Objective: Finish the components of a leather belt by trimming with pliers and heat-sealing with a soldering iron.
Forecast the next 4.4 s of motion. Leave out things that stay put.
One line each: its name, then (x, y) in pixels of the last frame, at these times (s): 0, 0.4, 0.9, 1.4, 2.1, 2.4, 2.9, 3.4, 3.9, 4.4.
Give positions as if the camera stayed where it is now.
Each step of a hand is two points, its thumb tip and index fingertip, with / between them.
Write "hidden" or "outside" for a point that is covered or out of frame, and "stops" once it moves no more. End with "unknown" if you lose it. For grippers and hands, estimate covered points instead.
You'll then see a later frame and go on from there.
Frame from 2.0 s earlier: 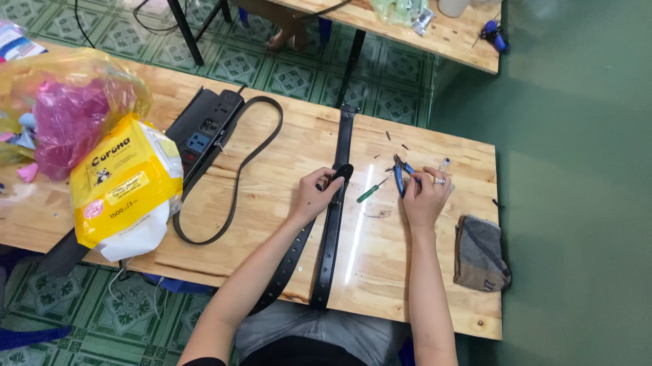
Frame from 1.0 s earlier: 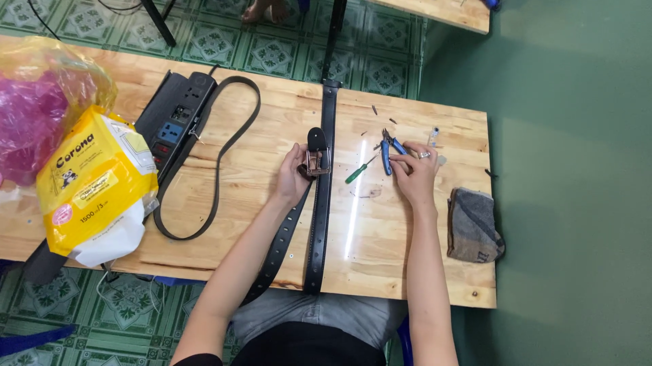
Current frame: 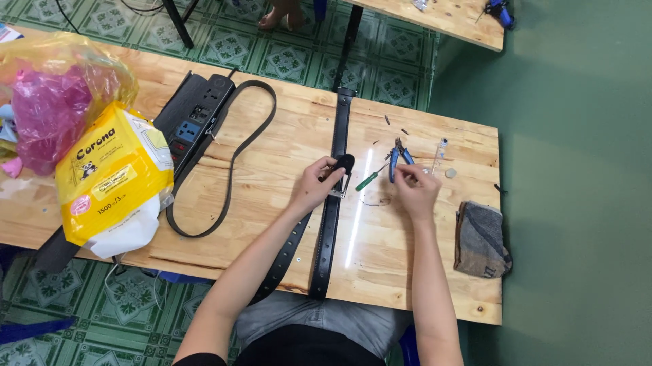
metal buckle with black leather tab: (340, 178) (345, 176) (352, 182) (353, 182) (358, 179) (366, 177) (370, 178) (417, 162) (436, 180) (428, 183)
black leather keeper loop: hidden hidden hidden (350, 175) (352, 174) (354, 176) (357, 175) (364, 196) (370, 215) (365, 216)
left hand: (343, 169)/(342, 164) (346, 174)/(350, 162) (348, 181)/(357, 177) (357, 190)/(364, 184) (350, 183)/(363, 184) (348, 181)/(363, 185) (353, 183)/(363, 185) (349, 199)/(374, 188) (361, 208)/(367, 212) (325, 192)/(318, 168)
right hand: (392, 171)/(394, 168) (353, 188)/(356, 182) (354, 188)/(357, 180) (357, 189)/(363, 181) (362, 188)/(369, 170) (362, 189)/(366, 170) (365, 189)/(365, 173) (419, 171)/(423, 158) (437, 177)/(431, 168) (445, 178)/(437, 170)

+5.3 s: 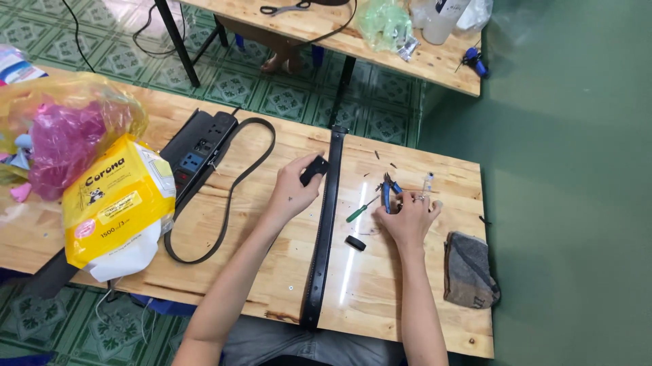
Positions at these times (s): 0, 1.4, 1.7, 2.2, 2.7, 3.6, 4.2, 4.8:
black perforated belt strap: (273, 244) (256, 253) (257, 254) (256, 259) (261, 257) (288, 250) (260, 237) (260, 234)
blue-handled cutting pliers: (390, 190) (389, 199) (383, 199) (372, 212) (376, 209) (408, 206) (370, 211) (357, 209)
left hand: (319, 175)/(323, 153) (331, 209)/(343, 196) (342, 214)/(349, 207) (348, 230)/(349, 223) (354, 230)/(353, 218) (362, 222)/(360, 191) (340, 185)/(342, 193) (347, 188)/(344, 187)
right hand: (385, 209)/(397, 201) (391, 223)/(387, 185) (374, 220)/(371, 191) (354, 217)/(360, 207) (358, 216)/(364, 208) (387, 199)/(396, 200) (356, 209)/(366, 196) (350, 209)/(351, 193)

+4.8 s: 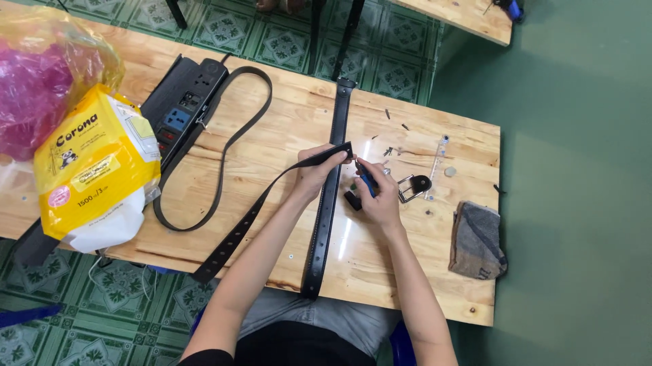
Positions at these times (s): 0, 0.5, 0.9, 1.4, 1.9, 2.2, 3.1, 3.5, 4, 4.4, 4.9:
black perforated belt strap: (256, 205) (258, 208) (262, 208) (260, 204) (260, 202) (264, 198) (252, 197) (255, 192) (260, 193) stops
left hand: (354, 153)/(350, 151) (352, 154)/(349, 151) (352, 155)/(351, 152) (348, 151)/(347, 149) (348, 149)/(345, 148) (345, 149)/(343, 149) (331, 132)/(332, 123) (334, 135)/(332, 135) (340, 141)/(339, 138) stops

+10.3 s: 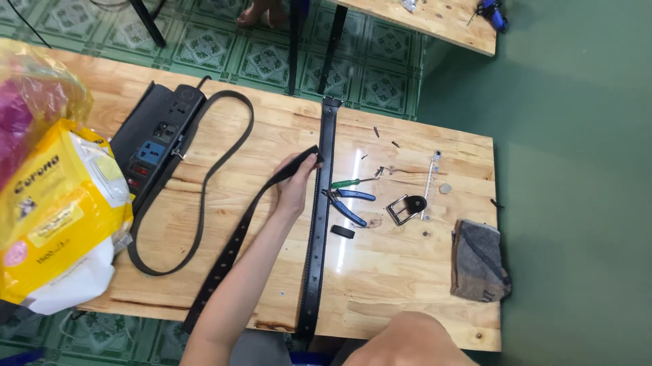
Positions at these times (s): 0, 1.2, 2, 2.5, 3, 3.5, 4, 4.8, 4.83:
black perforated belt strap: (244, 219) (242, 233) (245, 237) stops
left hand: (316, 154)/(313, 155) (321, 160)/(317, 158) (332, 170)/(329, 169) stops
right hand: outside (338, 215)/(348, 205) (351, 198)/(350, 191) (351, 198)/(352, 191) (351, 199)/(352, 189) (353, 198)/(356, 185) (354, 200)/(359, 185) (351, 197)/(352, 185) (352, 197)/(352, 185)

